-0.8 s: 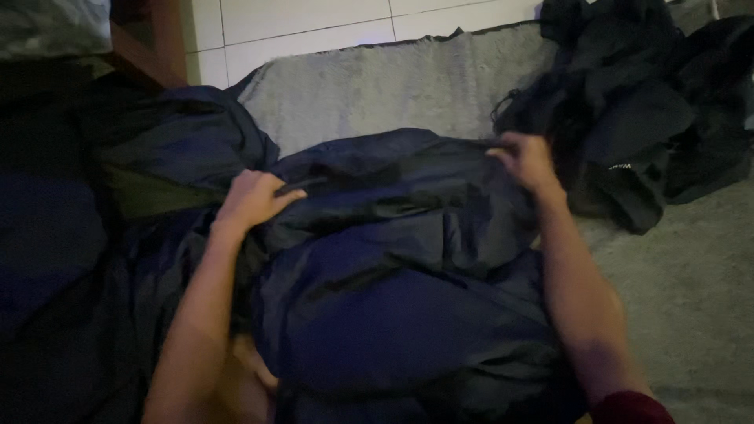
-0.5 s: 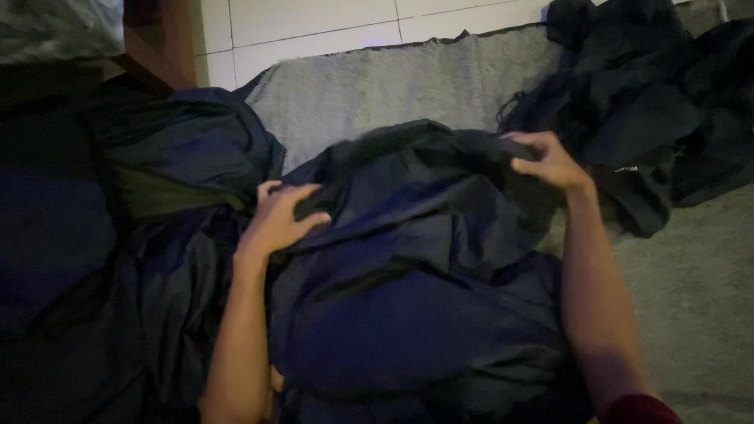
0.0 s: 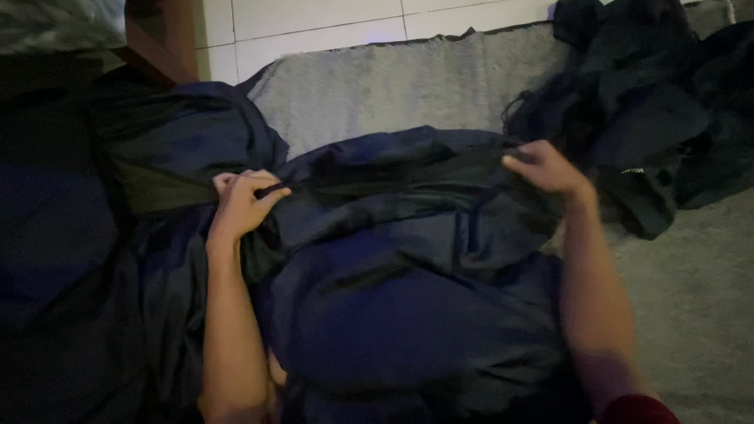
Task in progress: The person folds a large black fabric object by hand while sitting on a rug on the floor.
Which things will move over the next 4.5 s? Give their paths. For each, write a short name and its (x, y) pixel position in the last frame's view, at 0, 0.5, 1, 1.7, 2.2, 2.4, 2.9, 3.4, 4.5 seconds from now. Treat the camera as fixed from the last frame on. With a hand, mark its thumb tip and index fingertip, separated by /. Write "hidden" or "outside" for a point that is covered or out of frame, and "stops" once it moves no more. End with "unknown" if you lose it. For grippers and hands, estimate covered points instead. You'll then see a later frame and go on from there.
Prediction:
left hand: (289, 196)/(285, 205) (280, 146)/(287, 154) (348, 166)/(349, 140) (355, 203)/(349, 217) (293, 162)/(283, 172) (307, 185)/(299, 185) (311, 160)/(310, 165) (346, 170)/(334, 153) (233, 111)/(246, 126)
right hand: (496, 165)/(502, 180) (471, 136)/(484, 142) (458, 152)/(469, 115) (472, 154)/(478, 154) (469, 136)/(482, 129) (478, 134)/(509, 137) (519, 117)/(522, 119) (483, 152)/(488, 132) (596, 144)/(562, 143)

